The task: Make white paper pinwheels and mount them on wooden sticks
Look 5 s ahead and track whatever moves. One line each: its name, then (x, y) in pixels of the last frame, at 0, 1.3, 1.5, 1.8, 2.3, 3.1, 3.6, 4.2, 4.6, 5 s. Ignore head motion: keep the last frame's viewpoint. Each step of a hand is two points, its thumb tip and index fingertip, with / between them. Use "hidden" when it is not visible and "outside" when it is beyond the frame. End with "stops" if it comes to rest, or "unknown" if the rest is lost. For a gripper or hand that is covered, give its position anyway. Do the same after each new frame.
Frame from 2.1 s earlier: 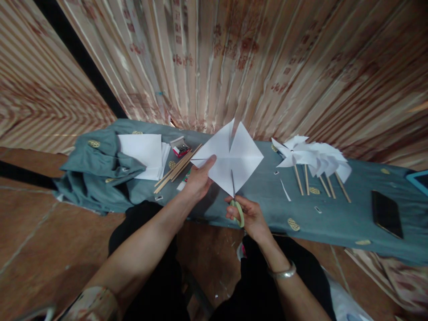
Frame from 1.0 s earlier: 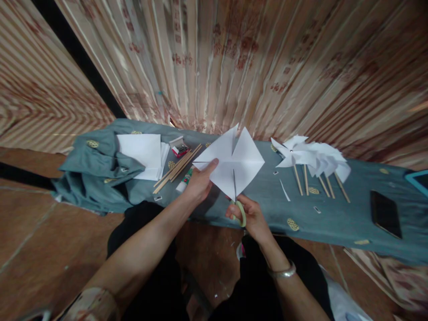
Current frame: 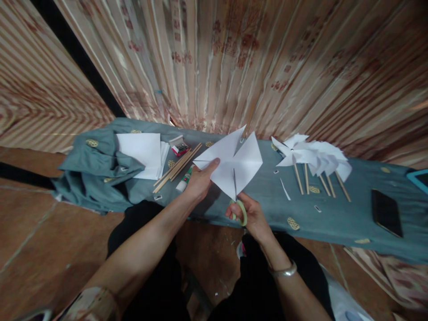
white paper square with slits: (233, 161) (219, 165) (224, 180) (226, 186) (250, 171) (225, 147) (216, 142) (222, 146) stops
green-handled scissors: (237, 200) (274, 188) (270, 184) (264, 185) (273, 177) (245, 186) (221, 206) (227, 201) stops
left hand: (224, 159)/(218, 157) (209, 160)/(207, 156) (217, 172)/(215, 169) (217, 176)/(215, 175) (219, 164)/(228, 161) (226, 161)/(219, 156) (218, 156)/(209, 144) (225, 161)/(217, 150) (226, 161)/(217, 149) (225, 162)/(217, 156)
right hand: (228, 204)/(228, 203) (261, 195)/(259, 190) (255, 193)/(257, 184) (248, 195)/(253, 185) (252, 181)/(258, 178) (230, 191)/(232, 185) (213, 214)/(210, 208) (217, 207)/(214, 203) stops

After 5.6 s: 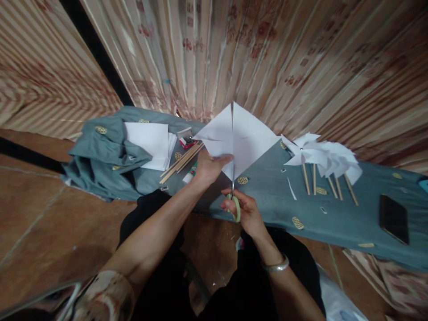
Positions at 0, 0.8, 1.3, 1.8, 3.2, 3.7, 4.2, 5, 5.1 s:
white paper square with slits: (234, 140) (233, 139) (238, 145) (236, 145) (244, 154) (244, 155) (242, 155) (240, 169) (239, 171)
green-handled scissors: (233, 194) (233, 193) (236, 193) (236, 192) (243, 191) (243, 191) (243, 191) (270, 189) (272, 187)
left hand: (233, 156)/(227, 148) (231, 155)/(226, 151) (234, 161)/(228, 152) (234, 161)/(228, 152) (242, 170)/(238, 164) (242, 171)/(238, 163) (242, 170)/(238, 163) (241, 183)/(238, 173) (242, 185)/(238, 175)
right hand: (224, 200)/(221, 195) (221, 201)/(222, 196) (224, 199)/(225, 195) (223, 197)/(225, 194) (229, 193)/(235, 192) (229, 193)/(236, 195) (229, 193)/(235, 194) (268, 193)/(280, 185) (269, 192)/(281, 184)

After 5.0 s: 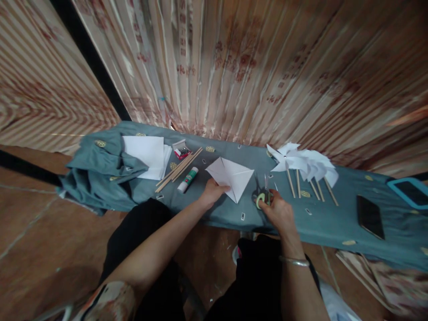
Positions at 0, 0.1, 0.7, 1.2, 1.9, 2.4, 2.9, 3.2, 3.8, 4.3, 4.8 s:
white paper square with slits: (231, 177) (230, 178) (222, 182) (221, 177) (220, 182) (221, 182) (218, 181) (218, 180) stops
green and white glue stick: (189, 178) (189, 178) (189, 178) (189, 178) (189, 178) (189, 178) (189, 178) (191, 175) (197, 170) (215, 176) (204, 167)
white glue stick cap: (183, 187) (183, 187) (183, 187) (183, 187) (183, 187) (183, 187) (183, 187) (190, 185) (209, 179) (231, 176) (230, 181)
left hand: (232, 189)/(229, 180) (233, 191)/(229, 182) (216, 202)/(207, 181) (218, 201)/(224, 187) (220, 206)/(223, 198) (224, 211)/(227, 207) (205, 196)/(207, 198) (191, 183)/(193, 168) (200, 170)/(199, 165) (214, 180)/(212, 174) (202, 163)/(203, 163)
right hand: (258, 198)/(269, 191) (259, 197)/(269, 190) (250, 190)/(247, 185) (227, 191)/(222, 182) (235, 187)/(234, 180) (219, 181)/(217, 181) (206, 172)/(204, 172) (208, 173)/(204, 172) (202, 183)/(204, 174) (225, 177)/(226, 174) (222, 184)/(223, 179)

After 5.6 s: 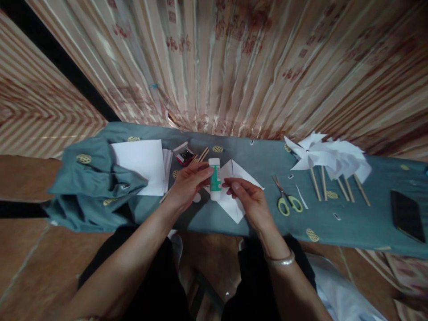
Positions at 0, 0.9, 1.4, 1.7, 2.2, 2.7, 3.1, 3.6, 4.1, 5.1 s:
green and white glue stick: (215, 178) (264, 190) (271, 186) (257, 184) (250, 182) (248, 182) (244, 184) (244, 185) (248, 184) (243, 183)
left hand: (217, 169)/(216, 166) (234, 211)/(240, 202) (235, 219)/(243, 203) (234, 220)/(240, 202) stops
right hand: (230, 185)/(223, 183) (254, 194)/(255, 184) (261, 187)/(261, 188) (248, 185)/(248, 186) (243, 185)/(243, 185) (239, 185)/(241, 185) (236, 188)/(238, 185) (238, 190)/(239, 187) (241, 189)/(244, 186) (236, 188)/(237, 185)

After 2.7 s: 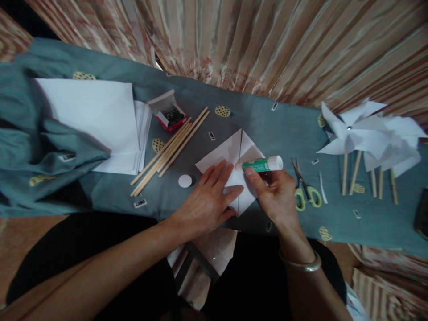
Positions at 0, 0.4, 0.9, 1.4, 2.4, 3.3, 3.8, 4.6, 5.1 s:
green and white glue stick: (261, 165) (255, 168) (255, 170) (261, 169) (254, 168) (329, 173) (296, 203) (277, 211) (255, 214)
white glue stick cap: (185, 181) (185, 181) (185, 181) (185, 181) (185, 181) (185, 181) (204, 182) (226, 190) (220, 199)
right hand: (246, 169)/(248, 168) (242, 173)/(245, 168) (245, 177)/(246, 171) (249, 174)/(252, 170) (243, 173)/(243, 168) (312, 170)/(313, 168) (286, 196)/(279, 181) (266, 206)/(265, 190) (249, 208)/(247, 195)

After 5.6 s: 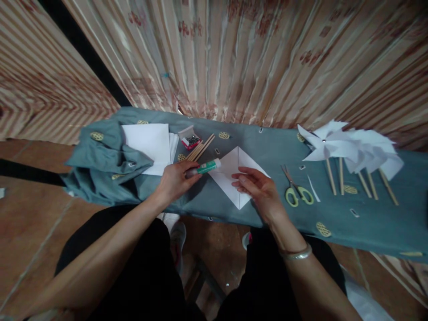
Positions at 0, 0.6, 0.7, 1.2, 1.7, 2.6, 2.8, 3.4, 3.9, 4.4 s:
left hand: (201, 175)/(201, 168) (208, 184)/(209, 172) (217, 192)/(223, 184) (230, 197)/(232, 197) (234, 202)/(235, 205) (232, 197)/(236, 196) (231, 196)/(236, 194) (230, 194)/(236, 195) (231, 195)/(234, 195) (231, 199)/(234, 197)
right hand: (237, 177)/(237, 171) (261, 182)/(258, 177) (262, 184)/(258, 179) (258, 199)/(246, 189) (247, 208)/(246, 202) (241, 193)/(240, 193) (243, 194)/(241, 193) (246, 198)/(234, 187) (243, 198)/(230, 184) (243, 197)/(231, 181)

